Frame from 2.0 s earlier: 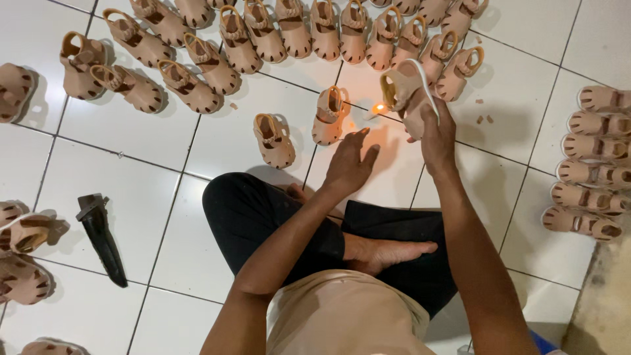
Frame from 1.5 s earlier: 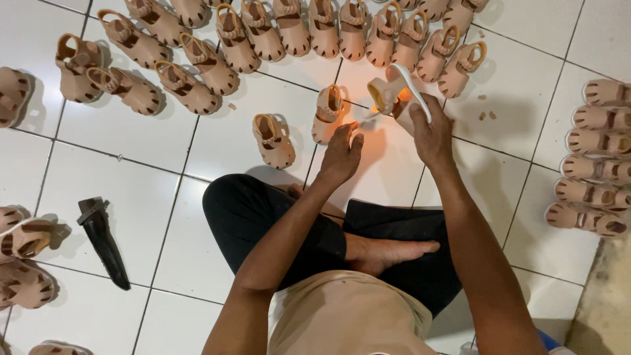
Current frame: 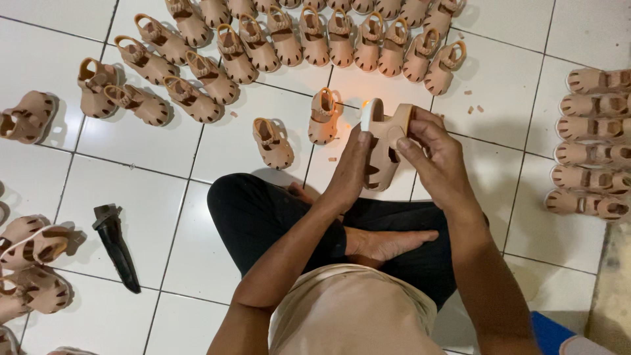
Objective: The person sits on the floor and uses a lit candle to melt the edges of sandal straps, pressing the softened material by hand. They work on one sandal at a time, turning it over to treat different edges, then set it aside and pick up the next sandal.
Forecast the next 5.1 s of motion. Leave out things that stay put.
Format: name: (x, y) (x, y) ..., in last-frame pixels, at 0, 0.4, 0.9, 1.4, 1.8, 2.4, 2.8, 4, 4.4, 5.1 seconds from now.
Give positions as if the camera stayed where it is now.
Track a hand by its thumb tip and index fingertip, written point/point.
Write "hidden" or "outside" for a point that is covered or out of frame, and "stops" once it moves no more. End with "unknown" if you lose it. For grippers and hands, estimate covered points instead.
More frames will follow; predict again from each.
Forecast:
tan toddler sandal: (385, 143) (396, 134) (382, 169) (383, 191) (378, 192) (389, 167) (396, 160) (421, 222) (453, 224) (612, 254)
tan toddler sandal: (273, 144) (273, 144) (273, 144) (273, 144) (273, 144) (273, 144) (269, 138) (375, 210) (408, 200) (550, 242)
left hand: (363, 132)/(370, 117) (380, 135)/(381, 113) (366, 134)/(406, 166) (380, 150)/(407, 190) (378, 158)/(395, 192) (372, 155)/(382, 164) (289, 139)/(244, 147) (354, 226)/(379, 195) (382, 206)/(411, 187) (502, 237)/(523, 227)
right hand: (402, 142)/(399, 129) (401, 138)/(399, 125) (436, 141)/(434, 119) (393, 178)/(387, 156) (404, 189)/(388, 167) (382, 174)/(392, 157) (384, 176)/(408, 154) (407, 245)/(409, 200) (408, 232)/(414, 216) (541, 233)/(548, 245)

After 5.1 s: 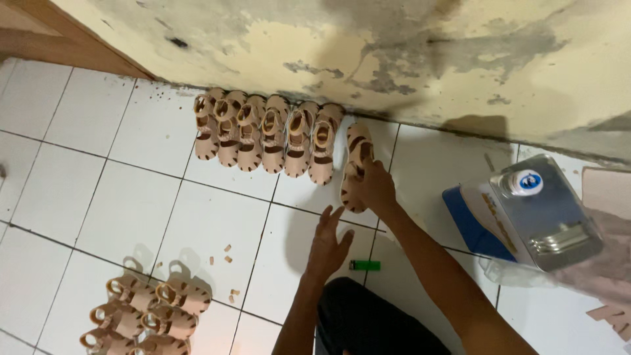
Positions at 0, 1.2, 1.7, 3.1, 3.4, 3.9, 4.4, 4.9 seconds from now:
tan toddler sandal: (359, 148) hidden hidden (332, 170) stops
tan toddler sandal: (354, 187) hidden (332, 190) stops
left hand: (351, 234)/(340, 207) (310, 339)/(292, 323) outside outside outside outside outside outside
right hand: (350, 177)/(364, 164) (285, 263)/(280, 255) outside outside outside outside outside outside

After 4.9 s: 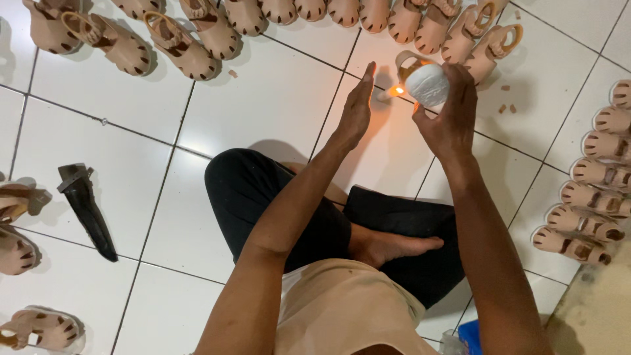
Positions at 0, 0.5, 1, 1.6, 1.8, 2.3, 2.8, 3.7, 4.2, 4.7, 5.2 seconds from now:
tan toddler sandal: (424, 83) (416, 88) (417, 89) (400, 148) (406, 149) (402, 187) (411, 169) (438, 180) (430, 170) (419, 162) (391, 151)
left hand: (368, 75)/(372, 61) (368, 76)/(372, 63) (366, 80)/(371, 66) (413, 179)/(406, 154) (418, 173)/(410, 152) (392, 185)/(429, 183) (426, 193)/(429, 150) (447, 233)/(461, 167) (444, 214)/(450, 158) (438, 190)/(443, 153) (382, 133)/(403, 142)
right hand: (421, 104)/(445, 64) (421, 111)/(440, 74) (419, 113)/(441, 73) (425, 154)/(423, 152) (437, 157)/(430, 160) (460, 188)/(451, 178) (455, 179)/(456, 160) (466, 193)/(473, 182) (456, 181)/(460, 174) (452, 178)/(450, 167) (403, 186)/(441, 147)

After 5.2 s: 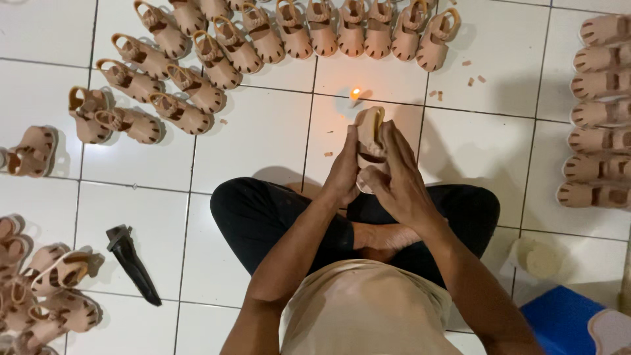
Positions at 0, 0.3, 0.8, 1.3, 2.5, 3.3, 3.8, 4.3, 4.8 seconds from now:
tan toddler sandal: (372, 148) (395, 160) (481, 132) stops
tan toddler sandal: (437, 40) (437, 40) (437, 40) (440, 60) (397, 79) (374, 66) (372, 74) (381, 121) (386, 88)
left hand: (346, 130)/(374, 135) (377, 138)/(391, 144) (345, 152)/(353, 158) (365, 158)/(369, 160) (341, 98)/(338, 86) (337, 94)/(338, 83) (336, 98)/(337, 87) (356, 102)/(369, 95) (379, 129)/(389, 144)
right hand: (370, 166)/(392, 124) (409, 151)/(418, 142) (439, 89)/(459, 67) (422, 94)/(442, 67) (409, 82)/(415, 69) (385, 67)/(394, 49) (379, 77)/(389, 58) (436, 97)/(395, 105) (413, 86)/(397, 80)

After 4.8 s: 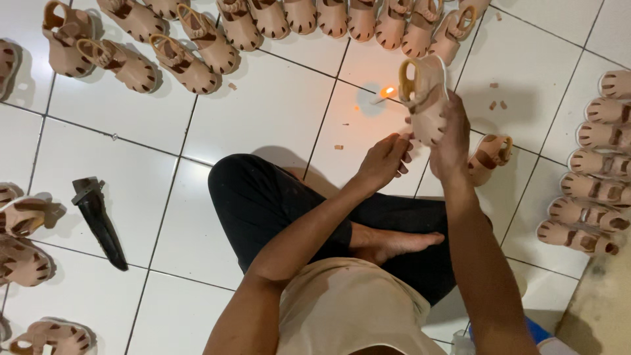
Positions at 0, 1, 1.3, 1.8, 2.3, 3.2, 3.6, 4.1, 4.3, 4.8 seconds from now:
tan toddler sandal: (489, 158) (489, 158) (489, 158) (489, 158) (489, 158) (489, 158) (489, 158) (489, 152) (477, 154) (405, 159)
tan toddler sandal: (426, 99) (412, 92) (393, 128) (408, 137) (427, 141) (393, 205) (378, 200) (350, 150) (354, 152) (372, 148)
left hand: (403, 136)/(406, 154) (374, 126)/(388, 139) (377, 127)/(392, 118) (403, 150)/(394, 109) (403, 149)/(405, 113) (394, 152)/(419, 200) (386, 162)/(402, 203) (345, 124)/(355, 128) (344, 137)/(330, 117) (351, 161)/(367, 131)
right hand: (453, 103)/(436, 91) (437, 91)/(426, 80) (423, 134)/(433, 118) (421, 143)/(418, 136) (432, 142)/(429, 118) (410, 191)/(411, 172) (403, 189)/(403, 174) (477, 155)/(491, 153) (458, 162)/(499, 166) (433, 180)/(432, 149)

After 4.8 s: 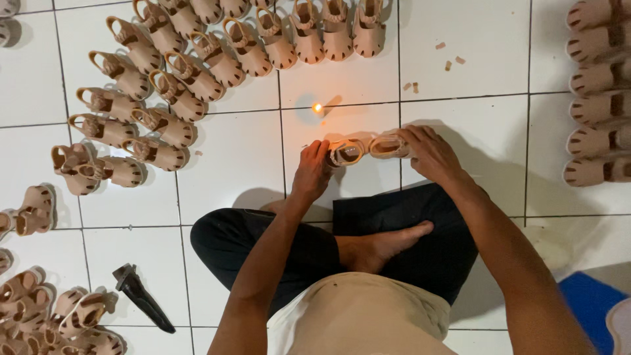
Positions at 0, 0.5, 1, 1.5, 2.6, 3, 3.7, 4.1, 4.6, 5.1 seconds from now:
tan toddler sandal: (392, 147) (368, 149) (453, 132) outside (614, 193) stops
tan toddler sandal: (343, 154) (344, 151) (443, 95) (568, 206) (577, 194) stops
tan toddler sandal: (369, 28) (369, 28) (369, 28) (369, 28) (369, 28) (369, 28) (370, 30) (385, 122) (321, 188) (331, 158)
tan toddler sandal: outside outside outside outside outside outside outside (408, 62) (372, 136) (365, 140)
left hand: (328, 174)/(327, 142) (324, 168)/(334, 139) (423, 137)/(442, 101) (488, 199)/(517, 172) (450, 197)/(456, 165) (355, 163)/(347, 138) (282, 133)/(270, 117) (352, 158)/(348, 147) (295, 172)/(315, 161) (310, 164)/(311, 148)
right hand: (417, 161)/(401, 132) (373, 175)/(365, 146) (443, 151)/(458, 143) (604, 209)/(610, 219) (500, 244)/(538, 244) (417, 137)/(426, 119) (377, 5)/outside (395, 96)/(399, 70) (363, 149)/(370, 135) (344, 184)/(350, 159)

